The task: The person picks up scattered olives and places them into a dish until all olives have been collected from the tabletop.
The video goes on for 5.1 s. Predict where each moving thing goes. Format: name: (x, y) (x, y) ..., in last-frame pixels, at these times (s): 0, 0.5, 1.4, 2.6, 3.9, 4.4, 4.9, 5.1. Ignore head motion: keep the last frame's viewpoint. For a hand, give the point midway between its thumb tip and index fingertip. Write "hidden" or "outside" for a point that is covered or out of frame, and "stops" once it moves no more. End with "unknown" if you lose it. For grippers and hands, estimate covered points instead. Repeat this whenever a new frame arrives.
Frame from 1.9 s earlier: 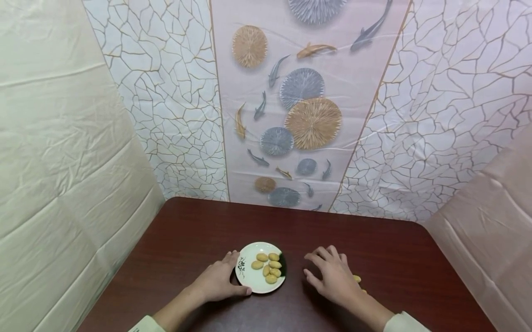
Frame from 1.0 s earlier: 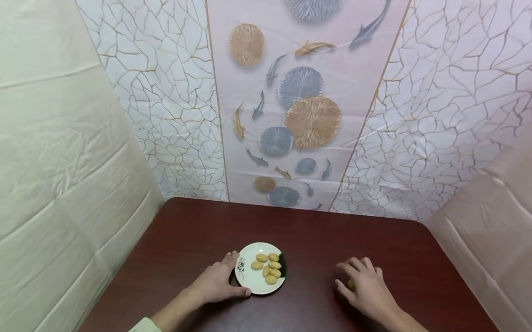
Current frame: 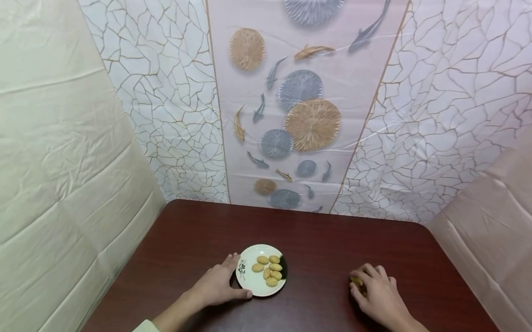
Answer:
yellow-green olive: (357, 280) (354, 279) (353, 278) (304, 271) (266, 273) (260, 274) stops
right hand: (353, 280) (356, 278) (355, 276) (309, 271) (269, 272) (263, 275) stops

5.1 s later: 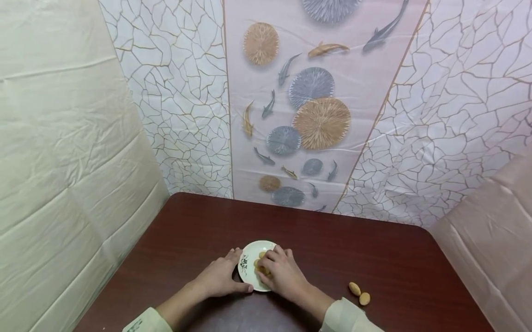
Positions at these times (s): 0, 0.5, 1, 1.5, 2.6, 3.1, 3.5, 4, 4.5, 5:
yellow-green olive: (354, 289) (354, 289) (354, 289) (354, 289) (354, 289) (355, 290) (354, 288) (350, 281) (337, 272) (321, 265)
right hand: (263, 269) (265, 268) (280, 267) (308, 270) (357, 285) (355, 291) (354, 290) (353, 283) (339, 273) (325, 267)

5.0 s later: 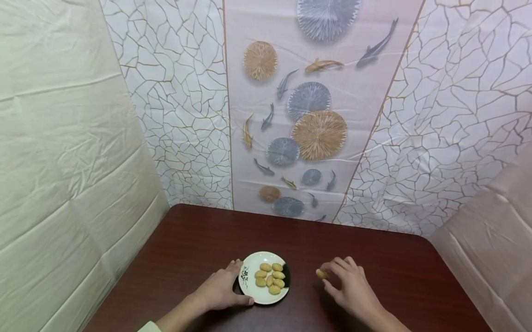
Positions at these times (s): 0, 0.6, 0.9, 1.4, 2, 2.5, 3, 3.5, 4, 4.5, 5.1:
yellow-green olive: (322, 274) (306, 270) (299, 268) (288, 265) (279, 263) (276, 260) (269, 260) stops
right hand: (326, 276) (312, 272) (305, 270) (293, 266) (285, 264) (281, 261) (275, 260) stops

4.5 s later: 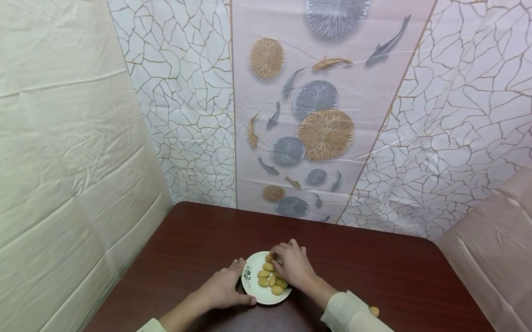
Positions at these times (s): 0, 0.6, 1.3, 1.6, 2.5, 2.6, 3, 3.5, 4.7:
right hand: (276, 258) (279, 256) (297, 266) (314, 275) (347, 289) (350, 291) (359, 297) (363, 307) (368, 311)

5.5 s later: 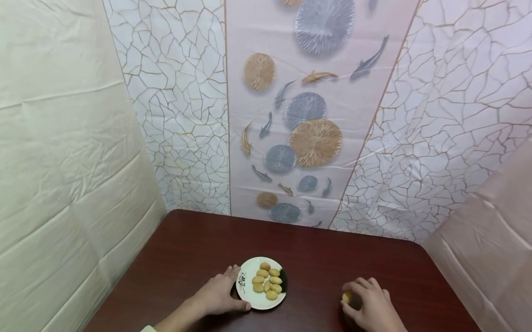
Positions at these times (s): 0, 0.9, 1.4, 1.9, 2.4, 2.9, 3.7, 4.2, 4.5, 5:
yellow-green olive: (347, 298) (324, 289) (312, 288) (297, 288) (283, 291) (272, 293) (263, 294) stops
right hand: (345, 297) (323, 289) (311, 289) (295, 290) (284, 292) (275, 293) (263, 294) stops

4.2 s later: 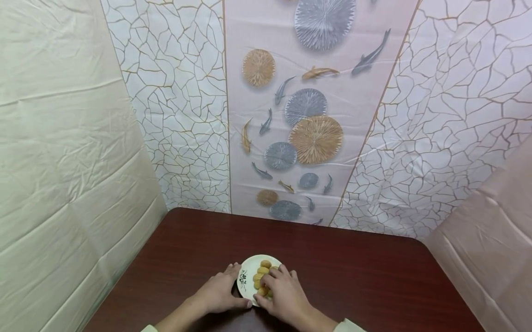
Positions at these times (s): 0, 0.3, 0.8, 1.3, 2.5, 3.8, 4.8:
right hand: (263, 292) (263, 292) (261, 293) (260, 293) (267, 286) (323, 295) (357, 316)

